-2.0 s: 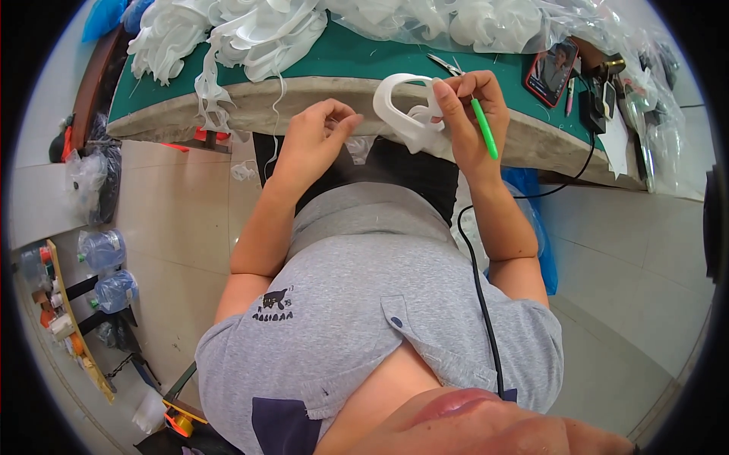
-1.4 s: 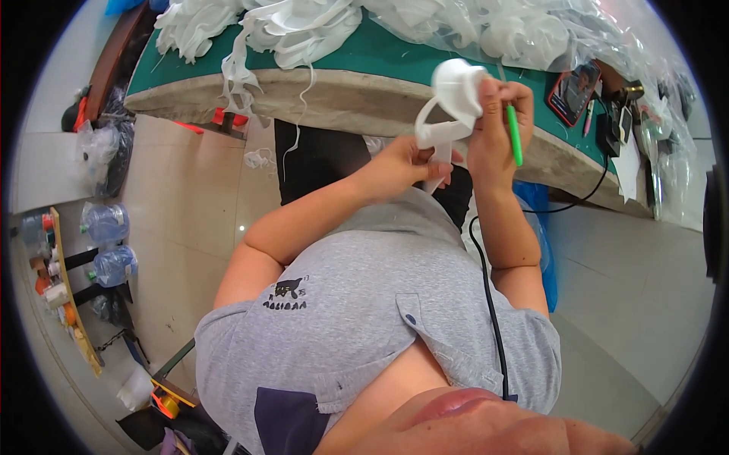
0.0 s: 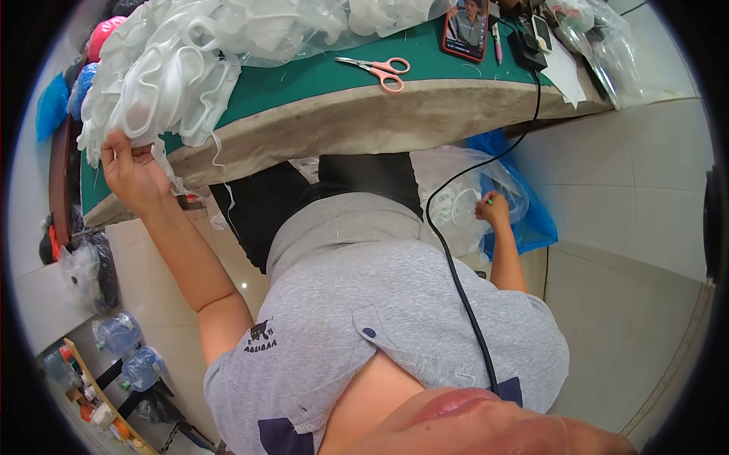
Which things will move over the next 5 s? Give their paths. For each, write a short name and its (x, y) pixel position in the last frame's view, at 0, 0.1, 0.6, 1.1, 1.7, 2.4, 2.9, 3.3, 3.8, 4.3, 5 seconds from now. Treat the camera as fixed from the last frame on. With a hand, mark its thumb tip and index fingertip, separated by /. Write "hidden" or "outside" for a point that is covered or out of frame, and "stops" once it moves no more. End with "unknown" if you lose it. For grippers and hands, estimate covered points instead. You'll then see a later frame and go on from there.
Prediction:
green-handled trimming tool: (489, 202) (487, 202) (456, 108) (296, 112) (275, 131) outside (378, 221) (374, 53) (320, 66) (320, 115) (300, 119)
white goggle frame: (145, 93) (141, 104) (225, 100) (221, 111) (216, 108) (265, 97) (249, 107) (256, 118) (261, 118) (255, 134) (251, 136)
bunch of white molded pieces with excess trim: (188, 97) (187, 100) (200, 108) (194, 118) (209, 95) (228, 94) (216, 100) (211, 99) (210, 101) (203, 110) (200, 113)
left hand: (115, 134)/(123, 125) (123, 145)/(129, 129) (216, 137)/(217, 114) (220, 145)/(221, 125) (223, 147)/(220, 128) (252, 154)/(249, 150) (191, 99)/(238, 91) (228, 81)/(248, 83) (234, 87)/(260, 82) (220, 91)/(261, 83) (229, 88)/(256, 94)
right hand: (479, 201)/(486, 202) (483, 197)/(489, 200) (417, 97)/(397, 87) (263, 138)/(260, 132) (259, 145)/(255, 136) outside (310, 189)/(305, 184) (328, 62)/(320, 50) (293, 47)/(295, 39) (285, 114)/(276, 96) (270, 100)/(249, 92)

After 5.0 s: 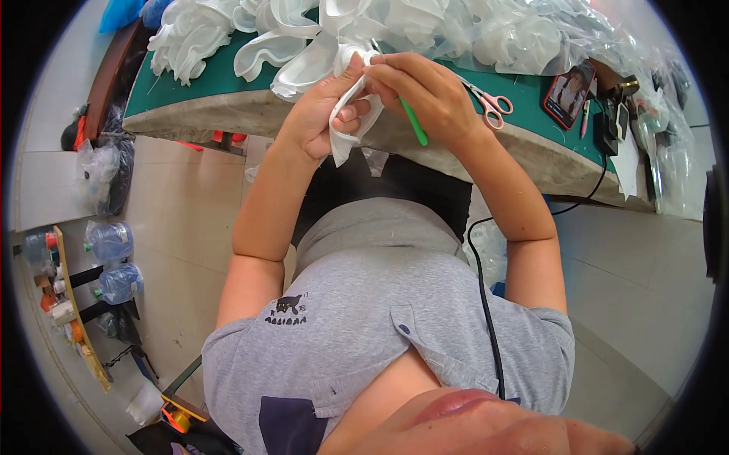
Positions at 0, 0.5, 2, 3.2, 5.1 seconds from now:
green-handled trimming tool: (409, 115) (450, 87) (405, 39) (396, 37) (469, 91)
white goggle frame: (353, 109) (349, 108) (319, 72) (337, 85) (399, 78)
bunch of white molded pieces with excess trim: (310, 65) (308, 65) (321, 44) (312, 58) (324, 73)
left hand: (348, 55)/(370, 72) (340, 59)/(375, 69) (307, 38)/(310, 33) (312, 46)/(334, 31) unknown
right hand: (385, 84)/(374, 69) (413, 65)/(415, 55) (364, 38)/(362, 32) (359, 39)/(362, 36) (432, 67)/(448, 72)

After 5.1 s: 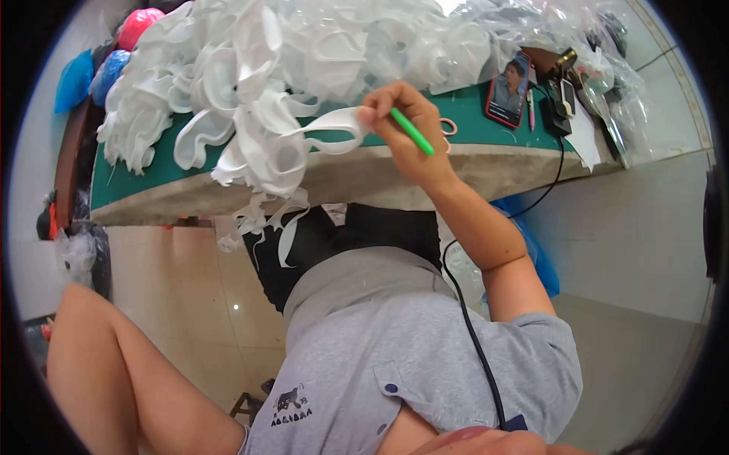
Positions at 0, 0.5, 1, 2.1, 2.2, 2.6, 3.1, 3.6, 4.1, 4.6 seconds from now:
green-handled trimming tool: (406, 125) (398, 126) (408, 114) (367, 138) (366, 138) (335, 157) (375, 148) (418, 140) (459, 134) (579, 226)
white goggle frame: (334, 130) (327, 131) (334, 124) (293, 151) (292, 154) (291, 166) (412, 74) (456, 91) (393, 116) (545, 206)
bunch of white molded pieces with excess trim: (262, 148) (262, 148) (262, 148) (252, 128) (243, 133) (243, 133) (243, 140) (255, 140) stops
right hand: (363, 110)/(381, 111) (358, 116)/(374, 116) (368, 105)/(384, 105) (328, 150)/(341, 137) (329, 151)/(342, 139) (307, 159)/(319, 149) (459, 57)/(450, 52) (494, 88)/(483, 79) (418, 114)/(433, 115) (555, 205)/(569, 209)

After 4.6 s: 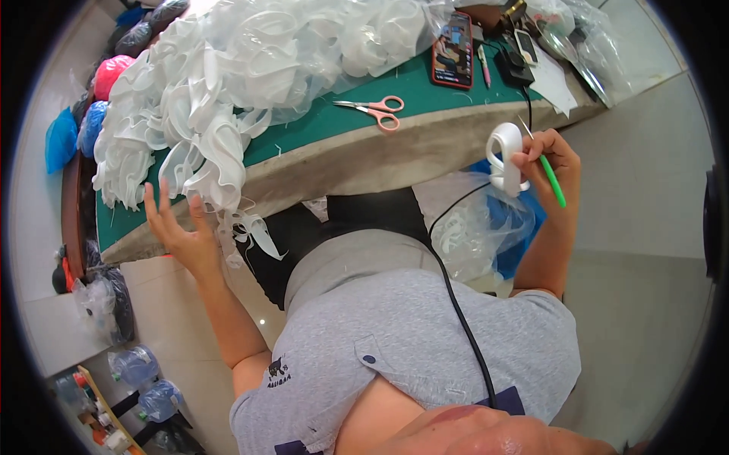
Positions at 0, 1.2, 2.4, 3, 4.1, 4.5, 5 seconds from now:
green-handled trimming tool: (547, 171) (350, 158) (377, 161) (379, 180) (376, 136) (480, 68) (390, 103)
white goggle frame: (214, 182) (182, 196) (323, 186) (309, 178) (339, 204) (296, 167) (290, 175)
left hand: (196, 194)/(159, 182) (165, 216)/(158, 192) (297, 193)/(311, 178) (286, 192)/(295, 174) (295, 188)/(332, 189) (247, 188)/(270, 198) (246, 193)/(275, 191)
right hand: (515, 155)/(531, 156) (325, 173)/(321, 163) (342, 171)/(324, 155) (336, 193)/(331, 185) (320, 156)/(318, 148) (439, 45)/(435, 44) (346, 108)/(337, 104)

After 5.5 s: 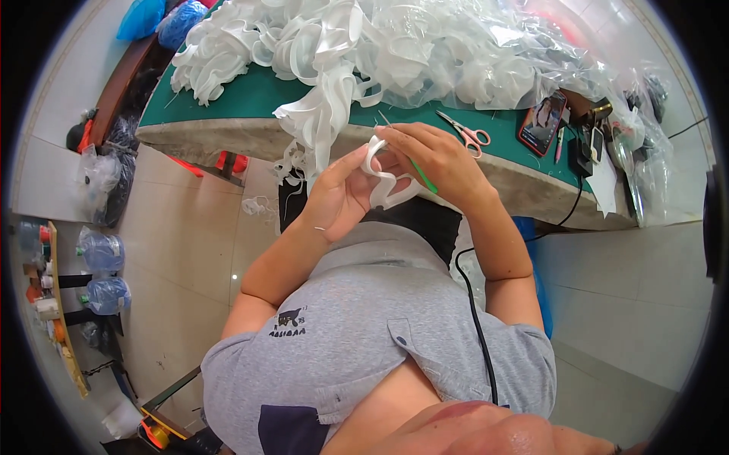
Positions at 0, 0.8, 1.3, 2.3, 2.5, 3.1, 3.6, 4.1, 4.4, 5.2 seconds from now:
green-handled trimming tool: (418, 169) (465, 157) (424, 171) (433, 164) (425, 163) (422, 162) (434, 169) (445, 160) stops
white goggle frame: (387, 175) (378, 152) (387, 167) (371, 172) (373, 176) (382, 175) (385, 172) (400, 172) (391, 160) (389, 167)
left hand: (356, 147)/(380, 161) (342, 138)/(358, 157) (349, 146)/(386, 146) (383, 163)/(368, 153) (383, 164)/(369, 153) (385, 164)/(378, 153) (375, 164)/(372, 154) (381, 182)/(383, 181) (382, 174)/(388, 156) (367, 156)/(386, 153)
right hand: (399, 156)/(385, 134) (442, 136)/(439, 131) (403, 154)/(401, 136) (399, 166)/(401, 157) (397, 162)/(396, 159) (397, 153)/(392, 167) (405, 162)/(404, 171) (417, 150)/(413, 159) (412, 149)/(410, 151) (413, 150)/(408, 150)

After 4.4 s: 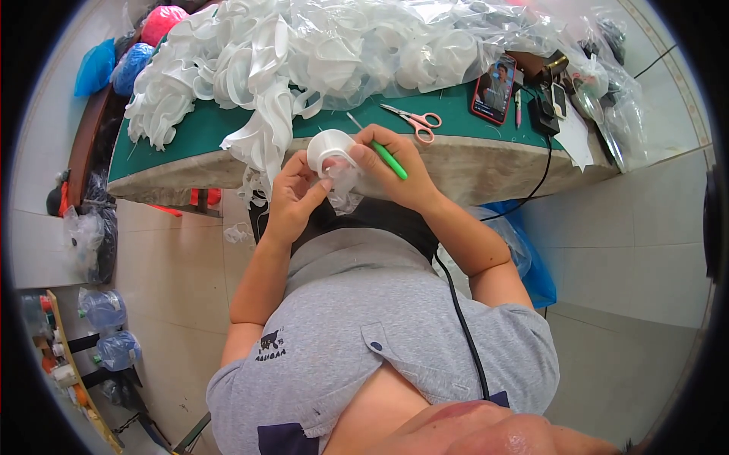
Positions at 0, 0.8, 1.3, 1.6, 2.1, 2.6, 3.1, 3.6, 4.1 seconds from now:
green-handled trimming tool: (384, 154) (386, 153) (409, 149) (410, 154) (424, 159) (575, 215) (530, 247) (548, 223) (395, 144)
white goggle frame: (336, 166) (336, 174) (358, 182) (344, 175) (385, 168) (545, 195) (506, 252) hidden hidden
left hand: (331, 183)/(334, 163) (310, 169)/(331, 160) (315, 165)/(350, 143) (302, 159)/(340, 138) (345, 184)/(347, 165) (345, 199)/(360, 184) (353, 195)/(358, 182) (299, 155)/(280, 130) (255, 149)/(238, 134)
right hand: (354, 151)/(354, 153) (356, 152)/(353, 152) (380, 135)/(362, 145) (377, 138)/(357, 150) (395, 157)/(391, 155) (560, 193)/(555, 193) (518, 238)/(515, 244) (537, 203)/(533, 215) (372, 145)/(369, 135)

